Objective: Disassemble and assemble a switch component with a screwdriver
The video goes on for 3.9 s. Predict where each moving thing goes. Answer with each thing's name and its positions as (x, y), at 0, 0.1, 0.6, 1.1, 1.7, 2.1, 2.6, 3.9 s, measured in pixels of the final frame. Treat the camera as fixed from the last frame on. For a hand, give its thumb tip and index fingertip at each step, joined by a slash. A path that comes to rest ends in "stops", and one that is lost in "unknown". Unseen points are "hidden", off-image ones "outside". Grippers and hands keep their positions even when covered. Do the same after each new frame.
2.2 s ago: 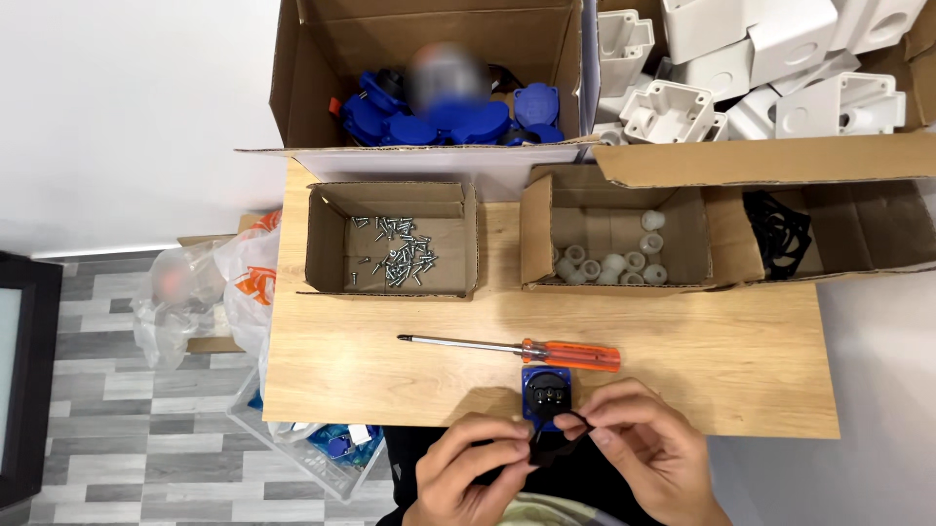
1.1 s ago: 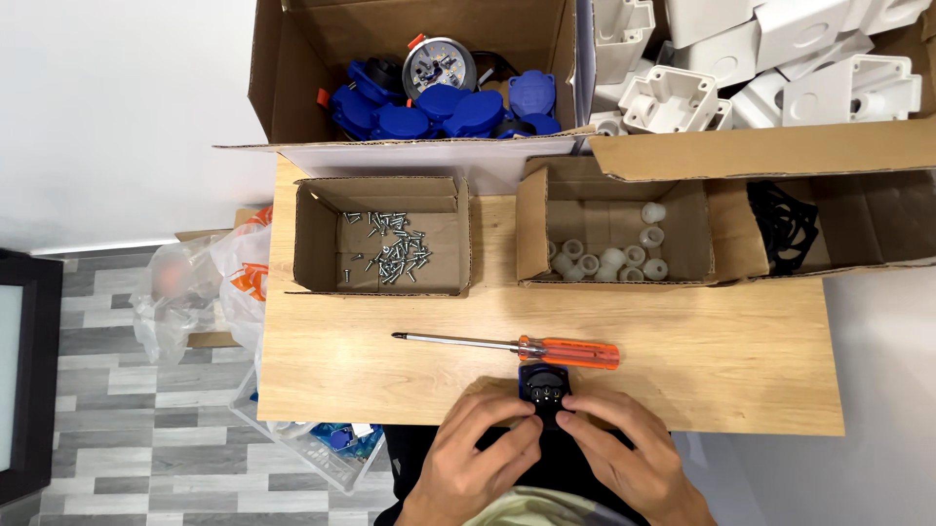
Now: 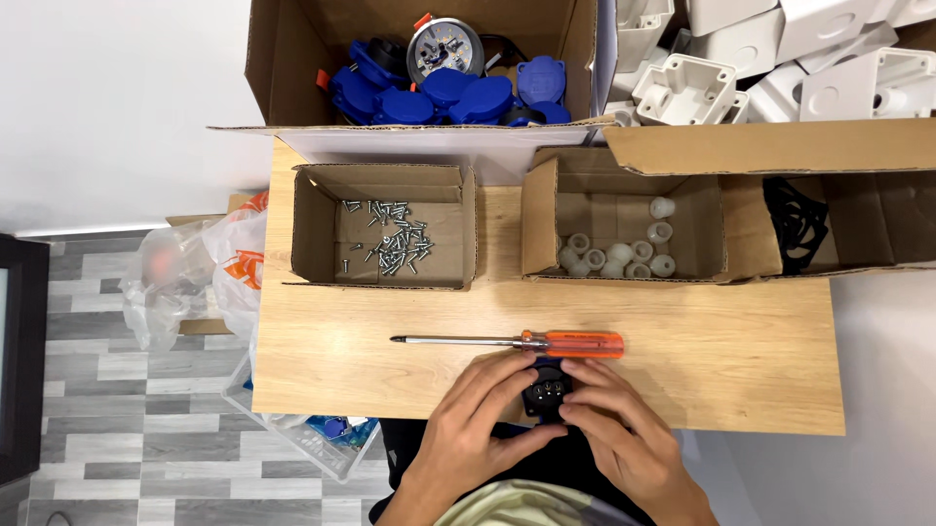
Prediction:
blue socket with flip lid and black core: (547, 393) (546, 393) (545, 392) (545, 397) (543, 399) (544, 402) (542, 406) (559, 415)
black rubber gasket: (547, 396) (547, 396) (545, 394) (546, 398) (544, 404) (545, 407) (543, 410) (556, 426)
left hand: (567, 428)/(538, 375) (568, 428)/(536, 373) (564, 432)/(524, 367) (567, 443)/(530, 398) (522, 418)/(530, 418) (504, 416)/(527, 428) (538, 437)/(525, 418) (545, 432)/(547, 405)
right hand: (572, 416)/(559, 406) (573, 415)/(559, 402) (587, 402)/(563, 401) (580, 411)/(561, 403) (578, 419)/(567, 416) (579, 431)/(565, 405) (559, 435)/(561, 427) (578, 411)/(578, 408)

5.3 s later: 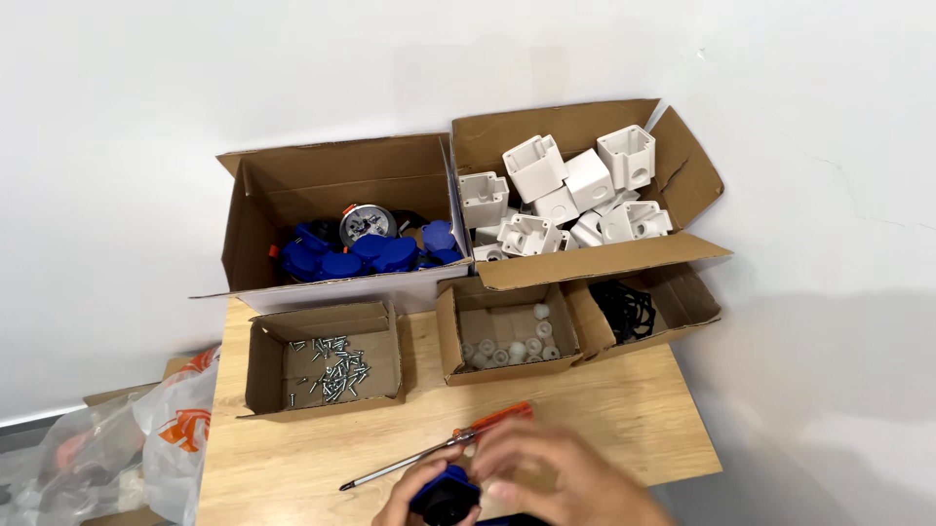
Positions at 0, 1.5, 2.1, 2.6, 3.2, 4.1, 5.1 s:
blue socket with flip lid and black core: (445, 495) (407, 504) outside outside outside (496, 473) (491, 477)
black rubber gasket: (443, 503) (410, 501) (456, 525) outside (500, 525) hidden hidden
white plastic housing box: (534, 167) (507, 485) (482, 466) (482, 466) (482, 466) (505, 463) (490, 477)
left hand: (481, 503)/(445, 457) outside/(394, 473) outside/(428, 508) outside outside (506, 500)/(492, 443) (501, 504)/(492, 464)
right hand: (488, 485)/(475, 479) (500, 520)/(509, 458) outside outside outside (514, 517)/(518, 450) (519, 494)/(516, 463)

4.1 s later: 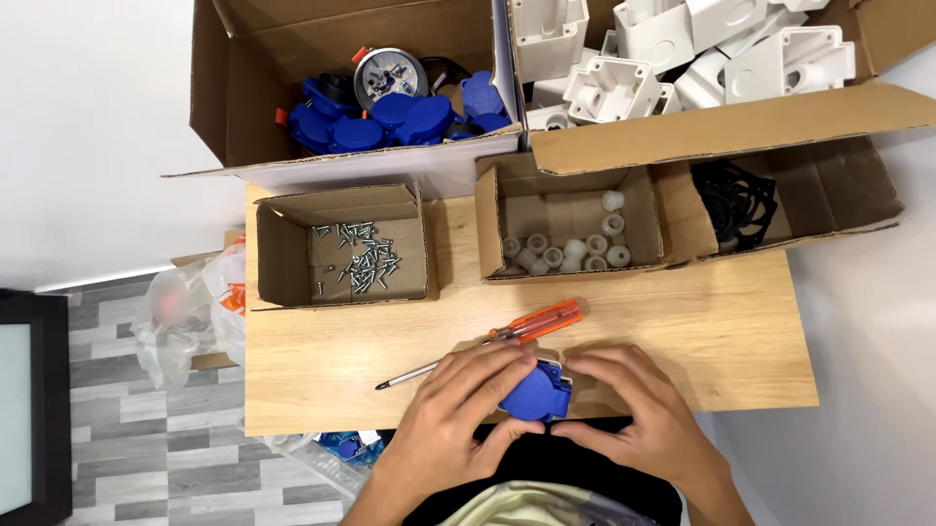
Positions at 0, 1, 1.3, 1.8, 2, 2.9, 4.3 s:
white plastic housing box: (547, 383) (529, 393) (533, 397) (534, 394) (536, 399) (530, 398) (531, 385)
translucent white cable gland cap: (613, 200) (613, 200) (613, 200) (613, 200) (613, 200) hidden (570, 387)
left hand: (545, 421)/(533, 360) (539, 418)/(532, 380) (552, 423)/(551, 383) (555, 425)/(550, 381) (555, 426)/(551, 384) (562, 414)/(556, 384) (552, 421)/(532, 384)
right hand: (553, 429)/(565, 362) (561, 406)/(561, 374) (564, 406)/(568, 369) (564, 405)/(561, 371) (574, 410)/(562, 371) (607, 214)/(595, 218) (579, 402)/(573, 388)

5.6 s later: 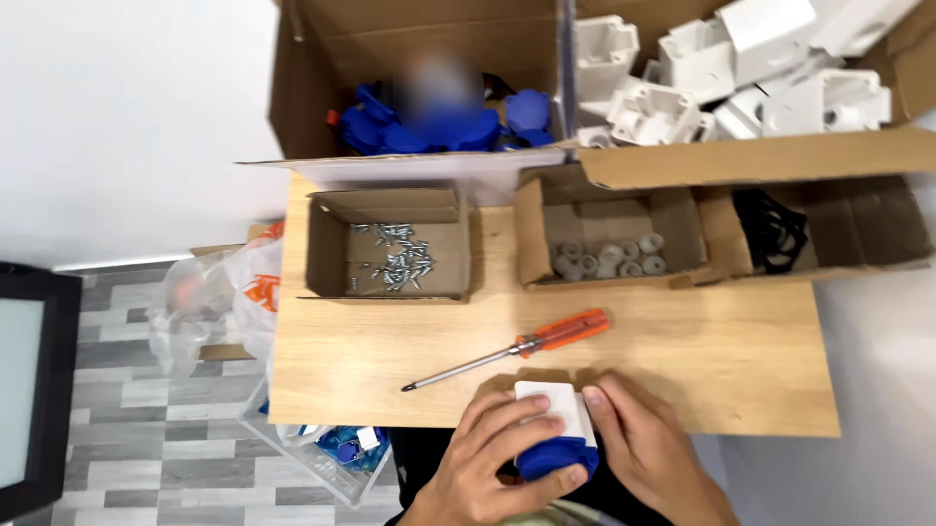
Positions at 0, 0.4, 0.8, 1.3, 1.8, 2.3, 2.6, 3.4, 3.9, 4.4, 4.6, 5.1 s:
blue socket with flip lid and black core: (556, 459) (525, 451) (529, 429) (492, 391) stops
white plastic housing box: (553, 413) (528, 415) (520, 409) (480, 379) (475, 382) (481, 399) stops
orange-handled screwdriver: (521, 346) (518, 346) (553, 360) (516, 244) (479, 247) (546, 268) (666, 339) (676, 413) (658, 445) (644, 466) (649, 479) (662, 502)
small metal screw: hidden hidden hidden hidden hidden (411, 246) (467, 311) (472, 403) (461, 426) (447, 440) (458, 453) (498, 477)
left hand: (574, 464)/(578, 470) (553, 462)/(544, 444) (547, 426)/(527, 394) (522, 406)/(498, 378) (517, 407)/(495, 378) (499, 440)/(468, 375) (406, 395)/(390, 348) (452, 412)/(442, 397) (445, 433)/(434, 428) (437, 448)/(432, 440) (450, 464)/(444, 454) (498, 483)/(494, 475)
right hand: (589, 392)/(597, 417) (558, 355)/(549, 318) (614, 372)/(601, 331) (582, 267)/(581, 243) (518, 267)/(509, 251) (626, 287)/(635, 271) (776, 356)/(722, 328) (790, 405)/(729, 391) (778, 470)/(732, 445) (720, 494)/(693, 470) (731, 510)/(707, 496) outside/(714, 487)

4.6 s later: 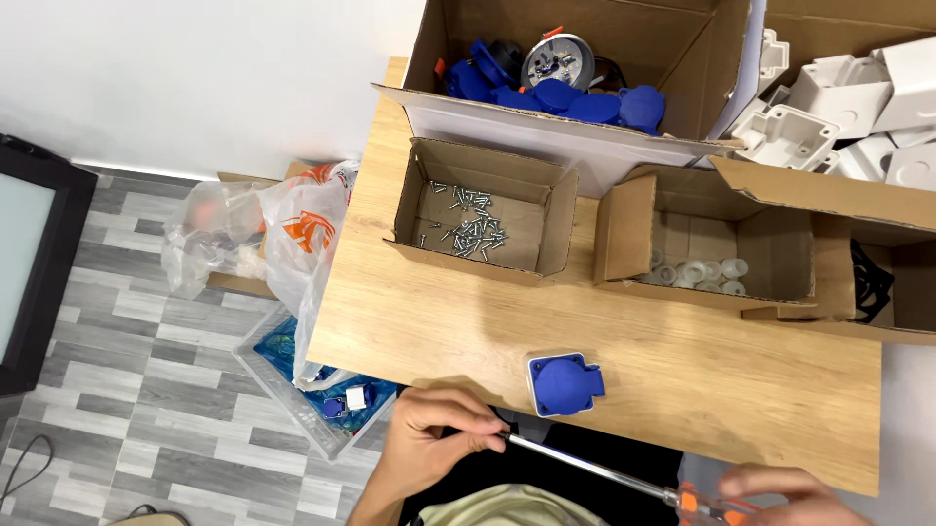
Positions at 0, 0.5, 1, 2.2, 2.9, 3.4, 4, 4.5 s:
blue socket with flip lid and black core: (565, 384) (565, 384) (567, 385) (581, 347) (577, 347) (577, 347) (579, 347) (570, 347)
white plastic housing box: (559, 384) (559, 384) (560, 379) (579, 354) (579, 357) (577, 359) stops
orange-handled screwdriver: (680, 500) (703, 525) (791, 491) (692, 376) (674, 377) (723, 367) (691, 393) (713, 429)
small metal screw: (500, 432) (540, 465) (599, 423) (630, 357) (623, 361) (656, 360) hidden hidden
left hand: (505, 441)/(502, 430) (542, 471)/(541, 461) (598, 458)/(577, 387) (616, 368)/(618, 325) (615, 367)/(618, 325) (616, 367)/(618, 328) (608, 369)/(620, 327) (605, 362)/(606, 333)
right hand: outside outside/(762, 522) (814, 509)/outside (673, 401)/(773, 398) (679, 426)/(706, 375) (770, 408)/(798, 320) (639, 380)/(721, 381) (710, 431)/(666, 353)

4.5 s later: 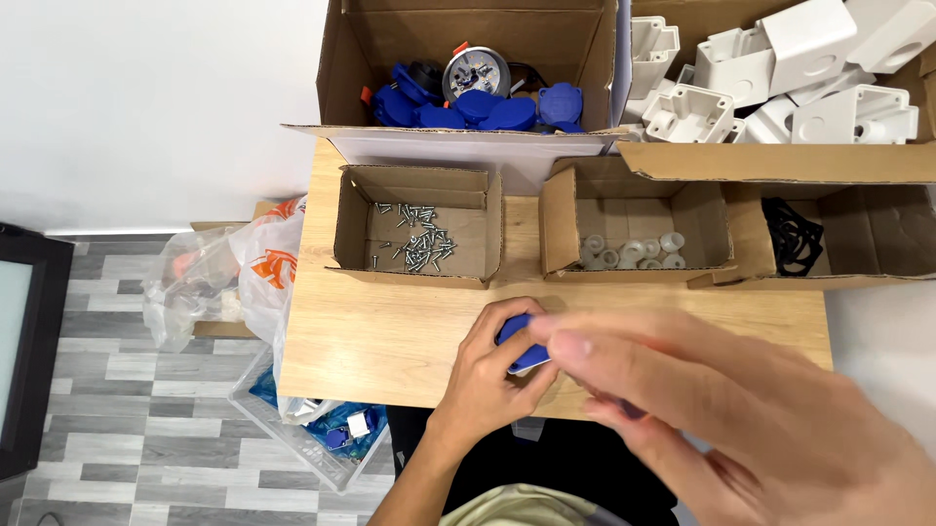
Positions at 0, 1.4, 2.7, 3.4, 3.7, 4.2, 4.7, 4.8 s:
orange-handled screwdriver: (614, 400) (606, 386) (595, 343) (607, 386) (591, 372) (595, 387) (595, 368) (595, 363)
right hand: (620, 402)/(560, 336) (571, 357)/(623, 410) (626, 382)/(584, 287) (548, 368)/(598, 354) (602, 390)/(576, 329) (538, 387)/(570, 348) (641, 381)/(586, 381) (616, 379)/(580, 374)

